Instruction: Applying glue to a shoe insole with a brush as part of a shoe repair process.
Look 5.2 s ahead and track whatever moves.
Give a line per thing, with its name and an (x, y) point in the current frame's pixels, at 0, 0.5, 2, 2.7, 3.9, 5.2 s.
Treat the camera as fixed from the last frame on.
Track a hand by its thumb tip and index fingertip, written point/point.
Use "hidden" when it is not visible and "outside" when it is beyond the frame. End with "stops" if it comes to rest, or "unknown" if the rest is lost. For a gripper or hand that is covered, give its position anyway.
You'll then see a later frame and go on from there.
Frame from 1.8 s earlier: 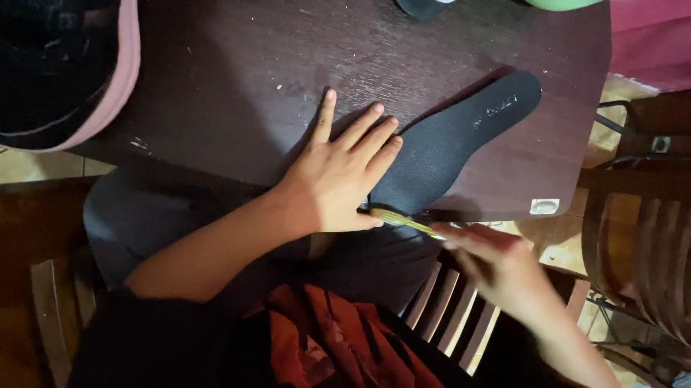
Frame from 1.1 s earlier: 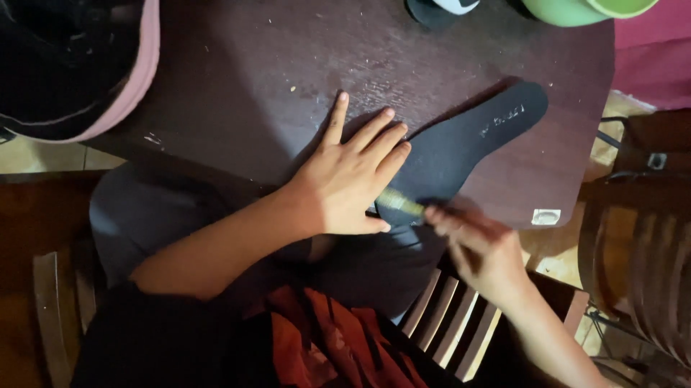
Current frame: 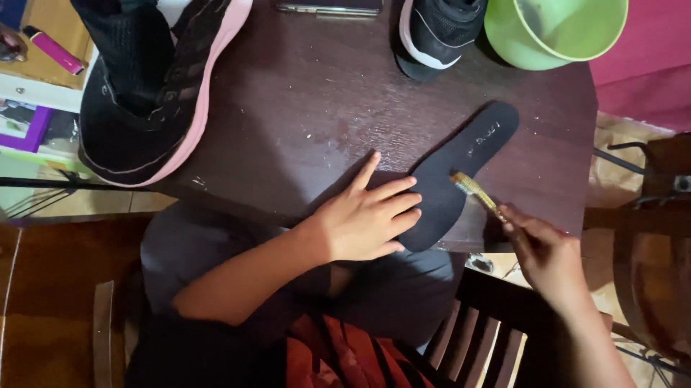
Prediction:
dark shoe insole: (453, 175) (460, 178) (417, 199) (418, 196) (401, 238) (397, 252)
yellow toothbrush: (480, 195) (481, 187) (572, 208) (610, 162) (519, 269) (483, 199)
left hand: (399, 248)/(414, 213) (403, 219)/(401, 214) (372, 214)/(380, 184) (369, 203)/(372, 175) (384, 295)/(368, 250) (373, 307)/(363, 258)
right hand: (508, 232)/(504, 208) (497, 217)/(495, 202) (568, 255)/(574, 223) (593, 213)/(607, 178) (564, 310)/(537, 280) (506, 227)/(502, 214)

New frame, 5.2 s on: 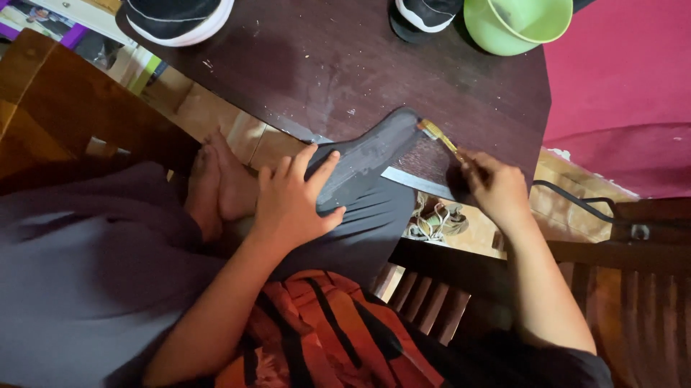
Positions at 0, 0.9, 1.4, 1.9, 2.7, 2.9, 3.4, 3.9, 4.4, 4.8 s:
dark shoe insole: (365, 156) (381, 171) (390, 177) (390, 180) (392, 181) (391, 179) (393, 178) (395, 181) (394, 180) (389, 179)
yellow toothbrush: (446, 142) (469, 139) (438, 162) (435, 154) (422, 151) (432, 148) (467, 135) (471, 128) (487, 130) (452, 157)
left hand: (336, 210)/(335, 153) (358, 222)/(356, 172) (372, 234)/(363, 184) (369, 237)/(362, 186) (372, 239)/(365, 189) (370, 237)/(364, 186) (371, 237)/(365, 186) (372, 238)/(365, 188) (371, 236)/(365, 187) (368, 234)/(361, 187)
right hand: (461, 167)/(460, 160) (492, 147)/(498, 161) (452, 178)/(445, 166) (453, 177)/(446, 169) (444, 179)/(437, 171) (454, 174)/(447, 163) (490, 153)/(486, 147) (496, 141)/(486, 134) (518, 142)/(501, 137) (479, 168)/(469, 164)

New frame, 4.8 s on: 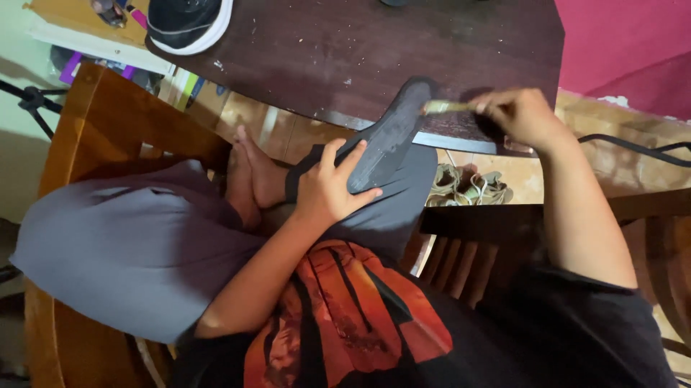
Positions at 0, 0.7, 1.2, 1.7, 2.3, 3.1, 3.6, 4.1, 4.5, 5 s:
dark shoe insole: (389, 134) (392, 136) (408, 108) (412, 101) (413, 103) (416, 102) (416, 97) (411, 94) stops
yellow toothbrush: (456, 107) (428, 106) (454, 76) (435, 102) (433, 80) (442, 83) (440, 95) (430, 121) (458, 75) (454, 94)
left hand: (377, 190)/(362, 145) (380, 195)/(366, 144) (396, 165)/(381, 119) (398, 160)/(380, 112) (396, 158)/(382, 115) (396, 154)/(384, 118) (399, 153)/(384, 118) (398, 154)/(381, 122) (398, 152)/(389, 124) (397, 152)/(389, 125)
right hand: (485, 111)/(475, 109) (453, 132)/(456, 126) (482, 107)/(477, 93) (464, 124)/(453, 119) (449, 100)/(446, 94) (467, 104)/(463, 101) (469, 112)/(463, 113) (453, 132)/(442, 130) (477, 88)/(475, 88) (487, 110)/(485, 111)

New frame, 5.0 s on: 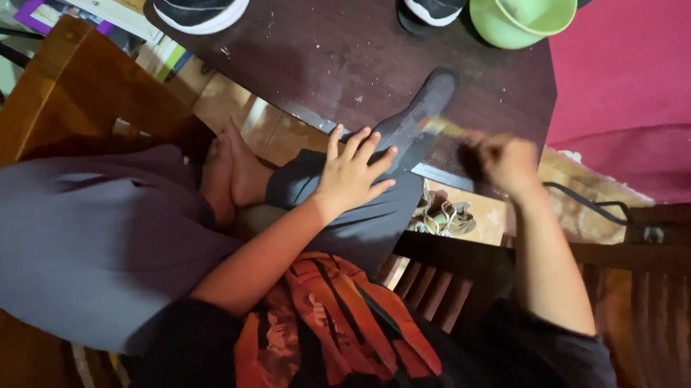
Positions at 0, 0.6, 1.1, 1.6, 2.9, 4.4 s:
yellow toothbrush: (453, 130) (464, 125) (453, 135) (435, 155) (440, 139) (439, 137)
left hand: (396, 179)/(394, 152) (397, 178)/(395, 151) (396, 177)/(394, 150) (395, 176)/(395, 148) (366, 223)/(345, 179) (495, 330)/(521, 307)
right hand: (482, 152)/(480, 152) (488, 142)/(482, 136) (481, 148)/(474, 150) (461, 159)/(447, 157) (466, 144)/(450, 137) (467, 142)/(453, 133)

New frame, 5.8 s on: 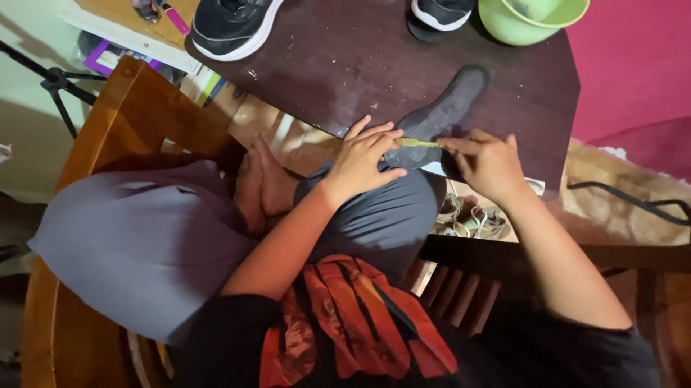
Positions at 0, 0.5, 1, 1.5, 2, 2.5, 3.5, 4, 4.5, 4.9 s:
yellow toothbrush: (423, 143) (423, 138) (441, 116) (446, 109) (429, 121) (419, 137) (416, 159) (421, 154) (433, 144) (453, 148)
left hand: (409, 172)/(397, 148) (404, 171)/(394, 147) (405, 166)/(394, 147) (404, 164)/(394, 147) (405, 162)/(393, 147) (408, 161)/(384, 150) (408, 163)/(398, 132) stops
right hand: (457, 155)/(442, 147) (455, 154)/(441, 146) (467, 124)/(460, 116) (468, 111)/(462, 106) (451, 121)/(450, 121) (449, 136)/(446, 137) (439, 152)/(431, 152) (444, 150)/(436, 151) (463, 140)/(451, 144) (483, 136)/(470, 142)

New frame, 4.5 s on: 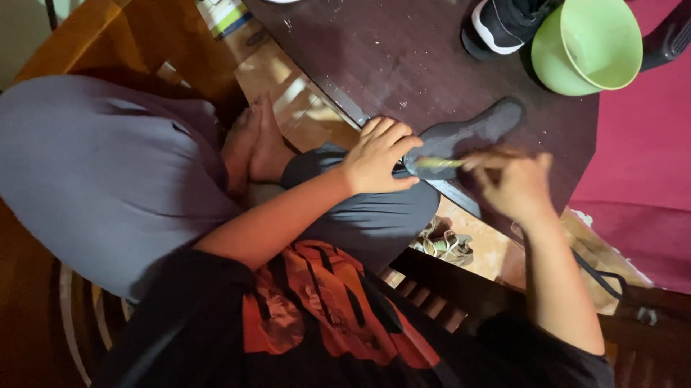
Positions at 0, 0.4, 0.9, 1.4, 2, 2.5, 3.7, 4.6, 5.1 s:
yellow toothbrush: (447, 163) (465, 172) (471, 174) (469, 162) (453, 158) (449, 176) (509, 162) (497, 142) (460, 141)
left hand: (415, 179)/(419, 144) (415, 178)/(420, 145) (415, 177)/(421, 144) (418, 176)/(420, 145) (418, 179)/(417, 146) (419, 181)/(420, 145) (424, 179)/(425, 144) (426, 177)/(434, 139) (423, 181)/(424, 123)
right hand: (479, 168)/(465, 169) (499, 171)/(483, 172) (494, 173)/(483, 172) (493, 169)/(484, 164) (478, 178)/(473, 169) (478, 206)/(471, 181) (532, 168)/(527, 174) (510, 170)/(506, 160) (474, 170)/(470, 160)

